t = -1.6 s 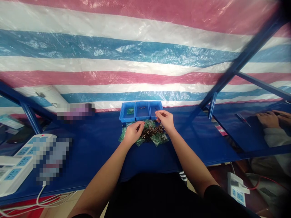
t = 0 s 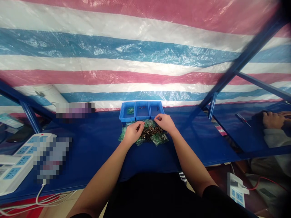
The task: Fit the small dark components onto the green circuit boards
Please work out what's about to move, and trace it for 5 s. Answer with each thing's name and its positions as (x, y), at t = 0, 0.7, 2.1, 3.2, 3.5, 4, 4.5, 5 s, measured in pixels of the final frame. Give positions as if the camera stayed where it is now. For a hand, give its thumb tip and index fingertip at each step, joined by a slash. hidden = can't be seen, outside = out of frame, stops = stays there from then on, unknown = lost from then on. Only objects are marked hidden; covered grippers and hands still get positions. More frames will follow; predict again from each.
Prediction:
right hand: (155, 119)/(155, 120) (146, 125)/(148, 123) stops

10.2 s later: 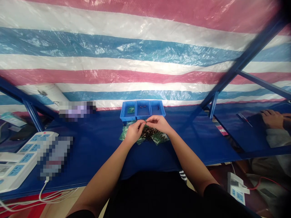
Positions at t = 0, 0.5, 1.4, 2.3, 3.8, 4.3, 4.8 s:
right hand: (148, 124)/(147, 122) (148, 124)/(146, 122) (148, 124)/(146, 122) (148, 123)/(147, 122) (150, 128)/(150, 129) (150, 123)/(150, 125) (149, 121)/(149, 122)

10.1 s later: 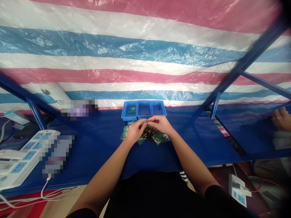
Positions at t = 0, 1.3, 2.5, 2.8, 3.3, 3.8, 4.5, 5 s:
right hand: (149, 123)/(147, 122) (149, 124)/(147, 122) (149, 124)/(148, 121) (149, 124)/(147, 121) (148, 124)/(147, 122) (153, 115)/(153, 107) (153, 122)/(153, 120) (153, 123)/(156, 121)

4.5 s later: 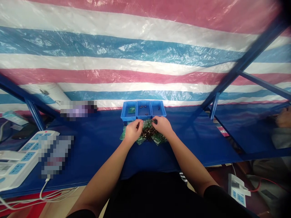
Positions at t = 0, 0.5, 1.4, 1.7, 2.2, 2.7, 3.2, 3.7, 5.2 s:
right hand: (153, 122)/(153, 120) (153, 123)/(155, 121) (155, 122)/(156, 122) (155, 119)/(157, 119) (155, 116)/(159, 117) (153, 117)/(158, 118) (151, 119)/(151, 117) (152, 118)/(152, 119) (154, 118)/(153, 119)

